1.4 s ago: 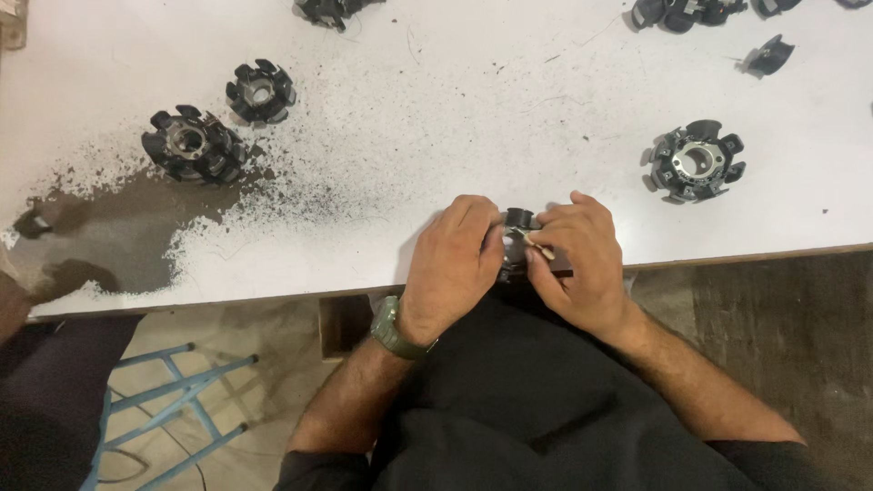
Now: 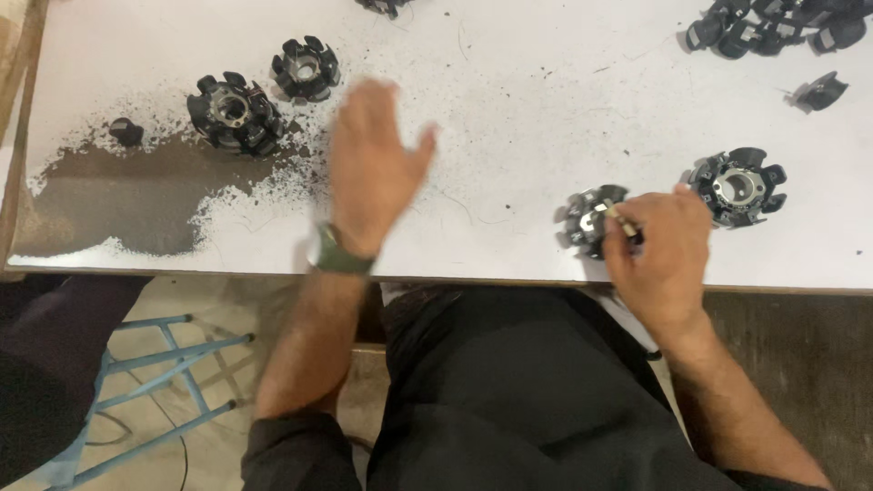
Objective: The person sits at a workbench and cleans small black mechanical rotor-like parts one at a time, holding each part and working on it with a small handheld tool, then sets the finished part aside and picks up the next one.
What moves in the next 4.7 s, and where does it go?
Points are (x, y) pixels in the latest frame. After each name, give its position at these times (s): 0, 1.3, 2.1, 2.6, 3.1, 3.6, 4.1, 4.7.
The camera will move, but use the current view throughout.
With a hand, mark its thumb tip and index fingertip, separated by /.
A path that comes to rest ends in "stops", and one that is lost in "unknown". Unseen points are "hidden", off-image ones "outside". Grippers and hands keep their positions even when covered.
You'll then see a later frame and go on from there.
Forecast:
black stator with metal hub: (600, 222) (687, 195) stops
black stator with metal hub: (306, 70) (506, 236) (505, 230) (507, 229) (505, 229) (498, 226) (503, 229) (505, 233)
small blade with cream taped handle: (621, 220) (545, 230) (545, 242) (539, 238) (540, 238) (554, 224) (543, 222) (544, 223)
left hand: (439, 127)/(391, 80) (513, 228)/(500, 225) (506, 236)/(503, 221) (516, 242)/(511, 231) (507, 233)/(501, 225) (478, 215)/(466, 195) (497, 216)/(497, 203) (488, 217)/(490, 206)
right hand: (607, 218)/(621, 208) (539, 233)/(546, 219) (535, 243)/(538, 227) (530, 239)/(532, 219) (532, 238)/(533, 223) (536, 221)/(542, 207) (530, 219)/(533, 206) (528, 226)/(533, 207)

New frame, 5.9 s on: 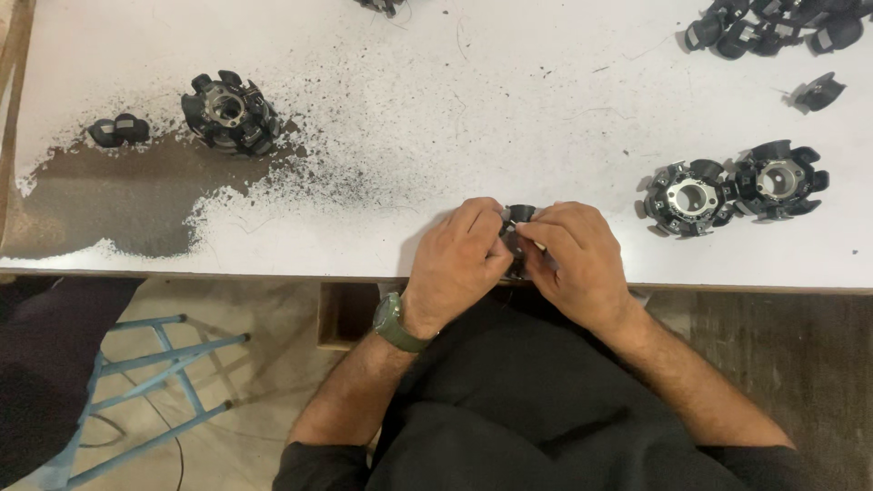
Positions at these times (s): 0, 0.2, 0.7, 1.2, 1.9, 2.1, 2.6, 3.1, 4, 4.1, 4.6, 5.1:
black stator with metal hub: (511, 243) (511, 244) (685, 172) (728, 158) stops
black stator with metal hub: (226, 108) (226, 108) (218, 105) (327, 157) (538, 230) (532, 230) (534, 231) (534, 234) (533, 239) (533, 242) stops
small blade with cream taped handle: hidden hidden (712, 162) (682, 195) (580, 243) (569, 245) (567, 242) (568, 243) (572, 233) (571, 233) (566, 249) (602, 229)
left hand: (493, 236)/(498, 220) (496, 240)/(502, 220) (238, 73)/(131, 44) (363, 177)/(294, 98) (538, 247)/(538, 214) (531, 239)/(526, 225) (535, 245)/(532, 232) (532, 237)/(528, 228) (520, 239)/(526, 226) (530, 240)/(535, 225) (523, 234)/(520, 220) (520, 242)/(525, 225)
right hand: (525, 241)/(524, 226) (524, 240)/(522, 230) (708, 169)/(714, 169) (680, 200)/(692, 192) (572, 246)/(581, 232) (557, 246)/(562, 228) (558, 244)/(561, 226) (557, 245)/(560, 226) (558, 238)/(562, 218) (555, 236)/(561, 216) (550, 247)/(555, 231) (548, 248)/(549, 237)

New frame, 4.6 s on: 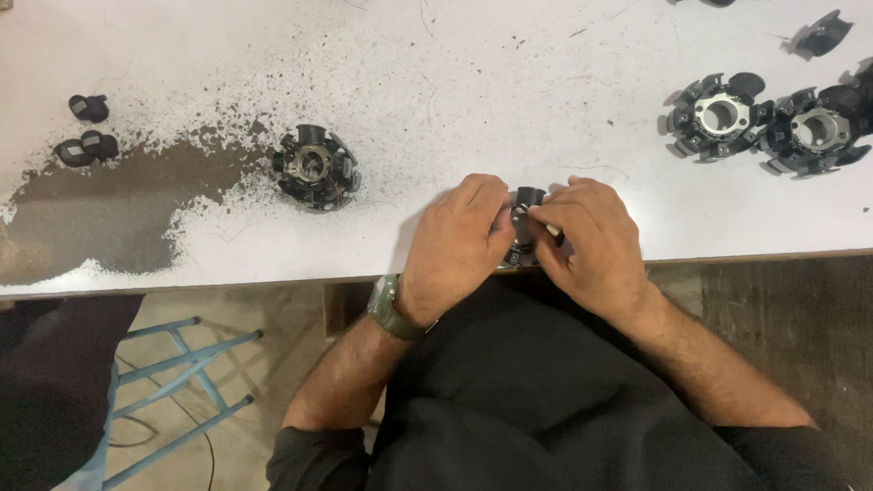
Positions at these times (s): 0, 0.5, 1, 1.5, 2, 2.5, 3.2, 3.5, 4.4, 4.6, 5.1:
black stator with metal hub: (521, 226) (519, 227) (634, 81) stops
black stator with metal hub: (312, 165) (312, 165) (310, 150) (482, 220) (474, 221) (479, 218) (483, 220) stops
small blade with cream taped handle: (550, 228) (586, 204) (626, 178) (544, 216) (521, 213) (520, 228) (523, 226) (525, 229) (523, 235) (523, 234) (530, 230)
left hand: (504, 216)/(499, 201) (503, 224)/(505, 206) (374, 168)/(280, 90) (506, 245)/(468, 217) (451, 252)/(441, 235) (484, 226)/(475, 211) (487, 219)/(478, 219) (488, 225)/(477, 219) (486, 223)/(479, 211) (485, 224)/(482, 215) (489, 221)/(480, 221)
right hand: (534, 226)/(536, 210) (533, 228)/(530, 217) (623, 180)/(636, 173) (537, 218)/(542, 204) (511, 218)/(514, 202) (510, 230)/(507, 210) (513, 227)/(515, 212) (515, 228)/(516, 215) (514, 230)/(514, 219) (514, 230)/(514, 220) (517, 228)/(522, 217)

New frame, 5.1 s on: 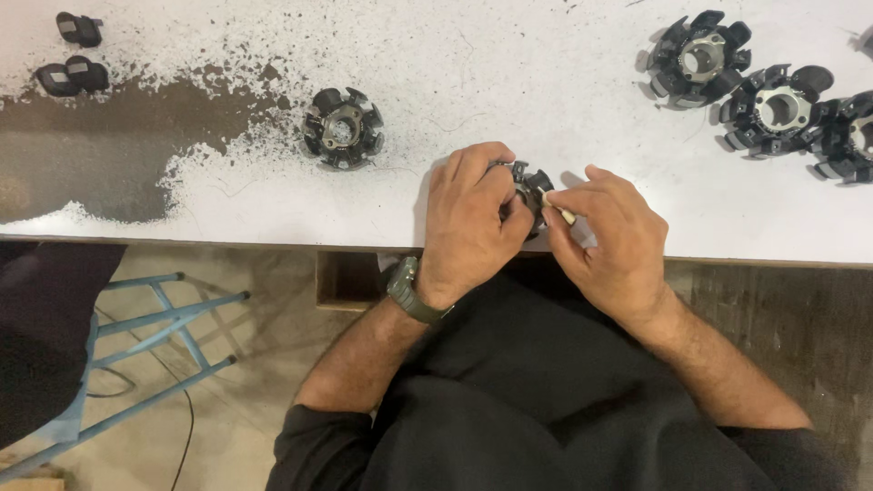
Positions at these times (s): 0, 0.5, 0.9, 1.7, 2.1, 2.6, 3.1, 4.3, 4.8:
small blade with cream taped handle: (561, 211) (556, 217) (559, 213) (553, 209) (549, 210) (565, 203) (563, 190) (558, 206) (549, 208)
left hand: (515, 199)/(507, 197) (519, 210)/(508, 198) (511, 214)/(499, 198) (519, 203)/(511, 198) (512, 196)/(504, 196) (491, 179)/(476, 171) (508, 194)/(498, 182) (507, 184)/(505, 174) (501, 202)/(498, 187)
right hand: (546, 208)/(555, 197) (545, 212)/(553, 203) (545, 210)/(553, 197) (543, 209)/(548, 191) (540, 209)/(544, 195) (553, 197)/(557, 186) (546, 188)/(555, 179) (540, 205)/(549, 192) (536, 208)/(538, 196)

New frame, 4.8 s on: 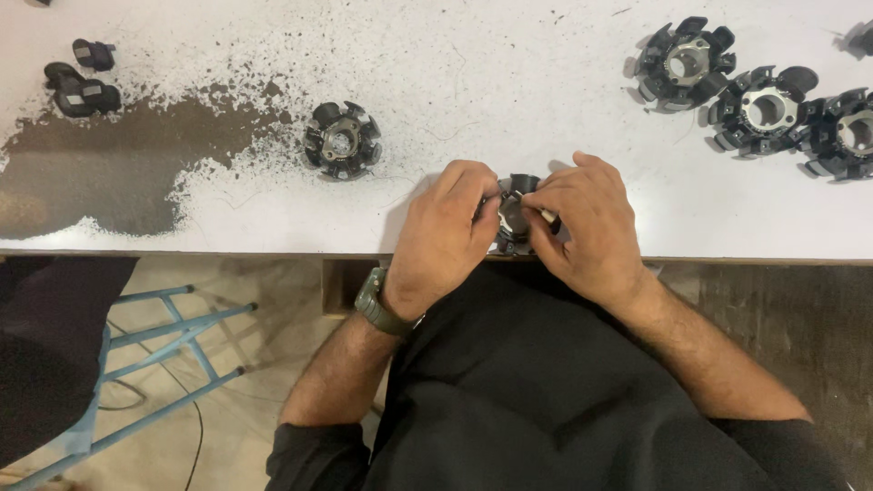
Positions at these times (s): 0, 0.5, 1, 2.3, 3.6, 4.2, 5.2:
black stator with metal hub: (514, 214) (515, 212) (665, 136) stops
black stator with metal hub: (341, 139) (341, 139) (405, 153) (501, 200) (502, 202) (496, 208) (502, 211)
small blade with cream taped handle: (543, 211) (616, 169) (690, 127) (535, 207) (536, 213) (544, 197) (547, 196)
left hand: (495, 206)/(491, 192) (499, 220)/(491, 208) (452, 180)/(395, 90) (504, 204)/(494, 200) (498, 205)/(491, 203) (497, 206)/(479, 188) (495, 200)/(496, 181)
right hand: (530, 211)/(531, 199) (531, 208)/(528, 200) (681, 132)/(689, 128) (526, 206)/(526, 190) (530, 208)/(530, 196) (532, 196)/(534, 181) (529, 197)/(534, 183)

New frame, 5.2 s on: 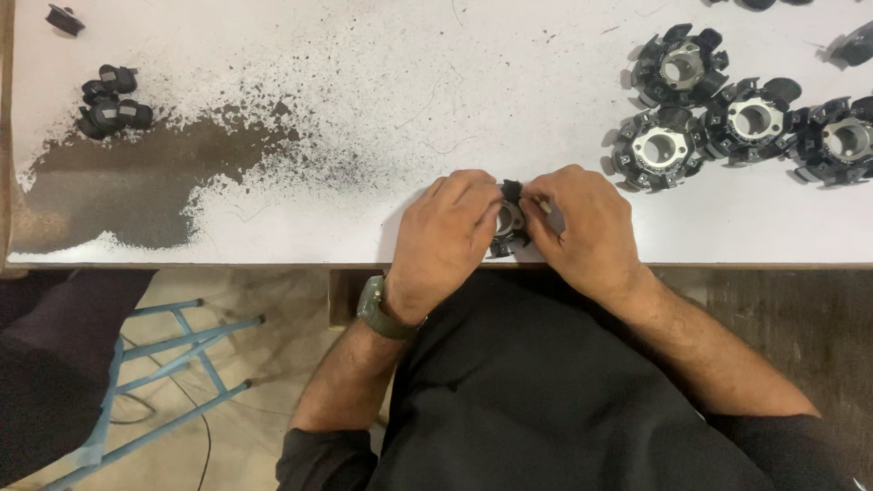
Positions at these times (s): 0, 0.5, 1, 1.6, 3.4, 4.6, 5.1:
black stator with metal hub: (499, 220) (506, 221) (508, 221) (576, 189) hidden hidden hidden
small blade with cream taped handle: (542, 205) (531, 224) (571, 224) (620, 224) (620, 224) (571, 212) (637, 133)
left hand: (493, 209)/(493, 191) (487, 211)/(485, 199) (487, 219)/(489, 200) (613, 235)/(596, 120) (700, 185)/(724, 132) (532, 216)/(533, 159) (303, 172)/(281, 111)
right hand: (526, 207)/(529, 192) (521, 221)/(520, 208) (518, 218)/(515, 208) (736, 167)/(770, 147) outside (596, 216)/(584, 215) (645, 138)/(661, 127)

